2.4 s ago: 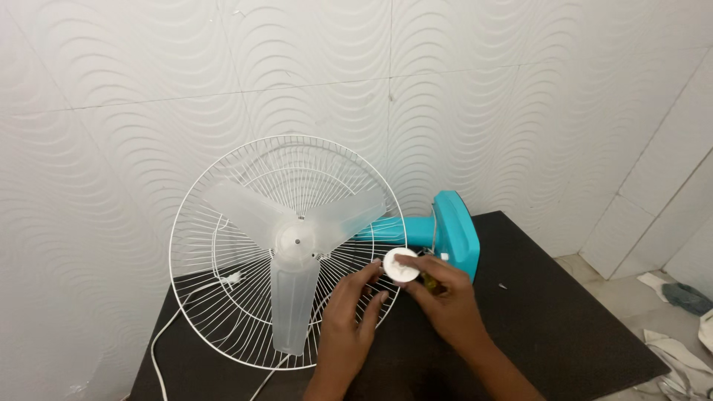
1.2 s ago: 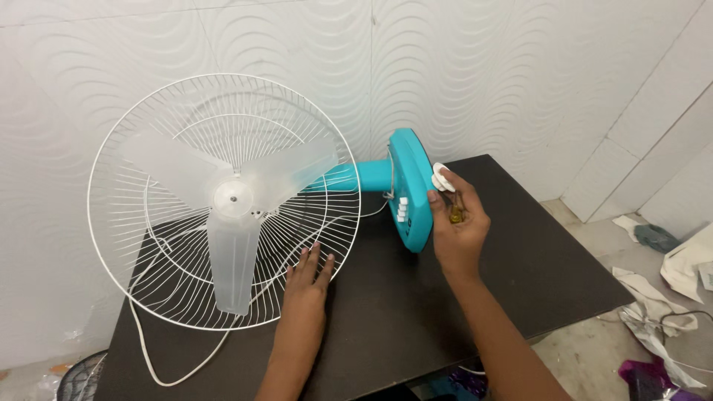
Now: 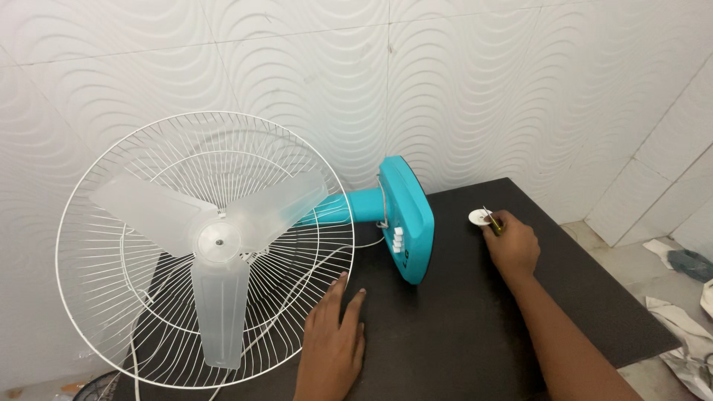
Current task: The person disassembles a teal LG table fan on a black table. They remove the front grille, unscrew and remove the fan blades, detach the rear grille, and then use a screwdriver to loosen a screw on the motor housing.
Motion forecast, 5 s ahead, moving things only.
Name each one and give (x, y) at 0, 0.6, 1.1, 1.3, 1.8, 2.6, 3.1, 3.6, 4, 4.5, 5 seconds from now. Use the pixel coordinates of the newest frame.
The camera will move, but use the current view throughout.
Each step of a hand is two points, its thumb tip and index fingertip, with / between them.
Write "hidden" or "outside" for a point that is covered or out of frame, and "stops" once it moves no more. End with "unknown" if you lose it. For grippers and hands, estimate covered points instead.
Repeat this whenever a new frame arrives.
yellow-handled screwdriver: (495, 223) (494, 215) (372, 282) (301, 321) (302, 333) (291, 245) (277, 245) (279, 247) (283, 247) (390, 243) (609, 248)
translucent three-blade fan rotor: (218, 242) (218, 242) (218, 242) (218, 242) (228, 243) (242, 244) (239, 245) (240, 247) (239, 248) (341, 237) (547, 238)
left hand: (360, 327)/(360, 291) (355, 324)/(354, 291) (219, 277)/(195, 268) (200, 259)/(182, 257) (217, 246)/(234, 242) (238, 250)/(245, 245) (236, 250)/(242, 245) (237, 254)/(244, 249) (234, 254)/(241, 246) (335, 262)/(333, 239) (501, 335)/(502, 291)
right hand: (483, 227)/(492, 220) (475, 221)/(491, 210) (371, 264)/(365, 291) (275, 322)/(279, 320) (292, 336)/(309, 344) (258, 244)/(269, 265) (242, 247)/(245, 256) (247, 248)/(248, 262) (248, 248)/(248, 256) (360, 242)/(353, 246) (570, 241)/(563, 259)

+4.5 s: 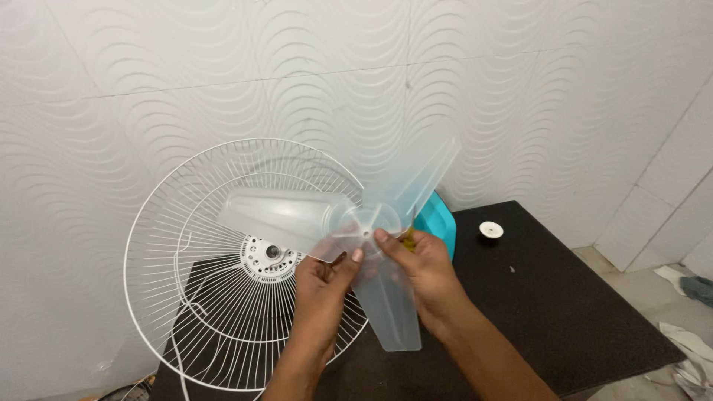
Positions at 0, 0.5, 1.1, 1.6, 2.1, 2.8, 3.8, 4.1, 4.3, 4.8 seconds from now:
yellow-handled screwdriver: (409, 237) (598, 249) (570, 261) (542, 270) (549, 267) (338, 335) (310, 286) stops
translucent three-blade fan rotor: (365, 233) (544, 240) (529, 252) (499, 262) (490, 266) stops
left hand: (361, 254)/(357, 236) (505, 320)/(505, 284) (436, 325)/(439, 304) (324, 297)/(324, 279) (275, 267)/(252, 236) (274, 271)/(261, 240) (285, 280)/(270, 249) (289, 281)/(270, 250) (293, 280)/(266, 253) (289, 270)/(280, 238)
right hand: (383, 235)/(376, 241) (564, 242)/(559, 260) (544, 256)/(542, 270) (520, 267)/(521, 280) (529, 255)/(524, 268) (330, 334)/(354, 337) (290, 275)/(300, 255) (295, 275)/(300, 259) (301, 277)/(299, 254) (295, 278)/(297, 254)

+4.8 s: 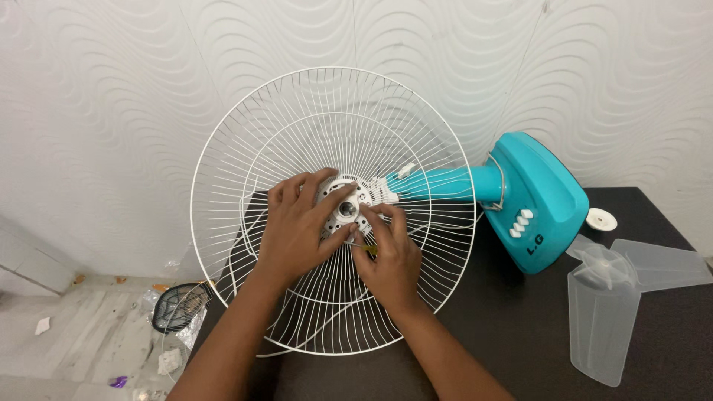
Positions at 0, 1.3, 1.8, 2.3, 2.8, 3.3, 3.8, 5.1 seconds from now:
left hand: (354, 226)/(349, 187) (350, 224)/(331, 200) (363, 211)/(337, 192) (343, 225)/(349, 187) (362, 237)/(327, 206) (349, 230)/(348, 194) (346, 226)/(348, 191) (342, 226)/(333, 199)

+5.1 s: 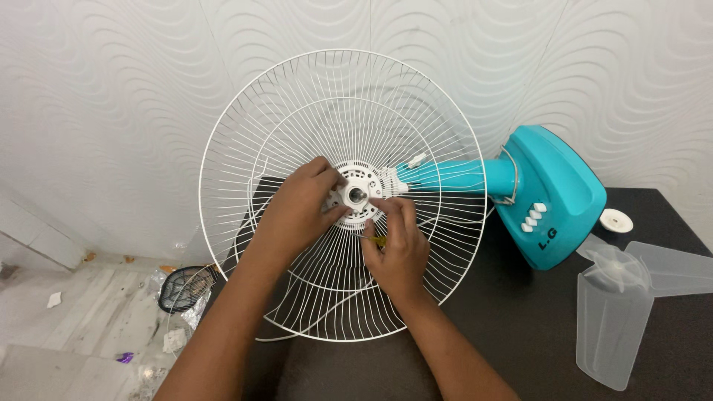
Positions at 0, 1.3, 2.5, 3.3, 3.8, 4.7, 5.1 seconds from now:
left hand: (351, 212)/(343, 185) (369, 217)/(341, 210) (365, 218)/(338, 207) (365, 215)/(346, 177) (367, 213)/(342, 197) (371, 213)/(350, 181) (373, 213)/(345, 193)

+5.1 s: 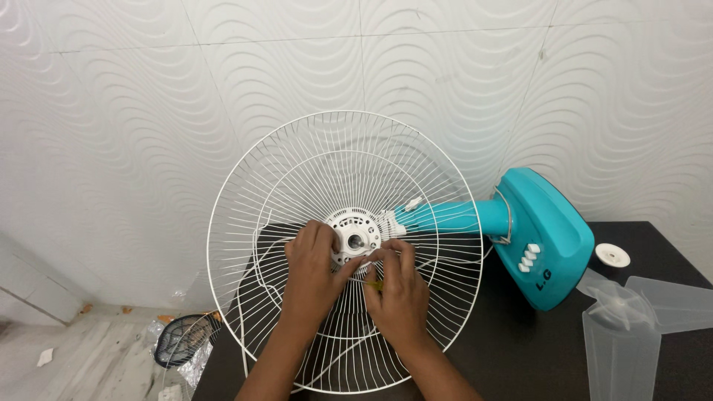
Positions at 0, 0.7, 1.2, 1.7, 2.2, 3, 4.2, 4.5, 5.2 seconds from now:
left hand: (368, 261)/(340, 243) (370, 261)/(343, 226) (362, 257)/(341, 243) (362, 255)/(340, 246) (358, 253)/(345, 225) (352, 251)/(336, 249) (343, 259)/(333, 226) (356, 264)/(338, 234) (358, 259)/(344, 222)

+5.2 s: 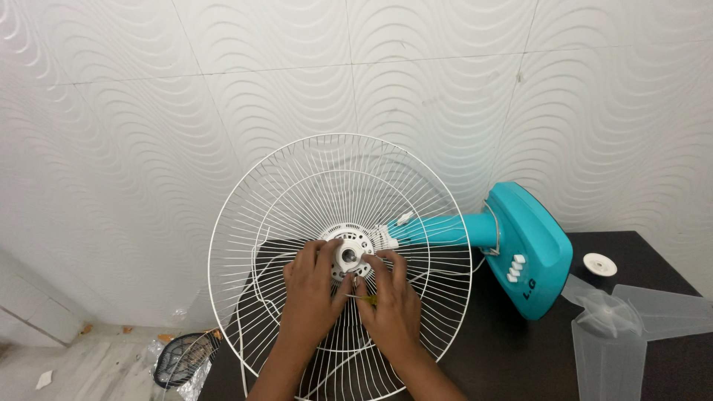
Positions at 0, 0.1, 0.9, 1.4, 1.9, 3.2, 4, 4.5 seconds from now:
left hand: (353, 275)/(338, 239) (355, 275)/(335, 246) (348, 278)/(335, 244) (348, 273)/(327, 257) (350, 277)/(339, 247) (348, 278)/(328, 260) (357, 277)/(331, 253) (342, 282)/(340, 246)
right hand: (360, 279)/(369, 258) (360, 280)/(368, 254) (361, 282)/(366, 260) (360, 284)/(366, 262) (359, 285)/(362, 271) (355, 273)/(364, 259) (364, 272)/(361, 245) (352, 277)/(362, 258)

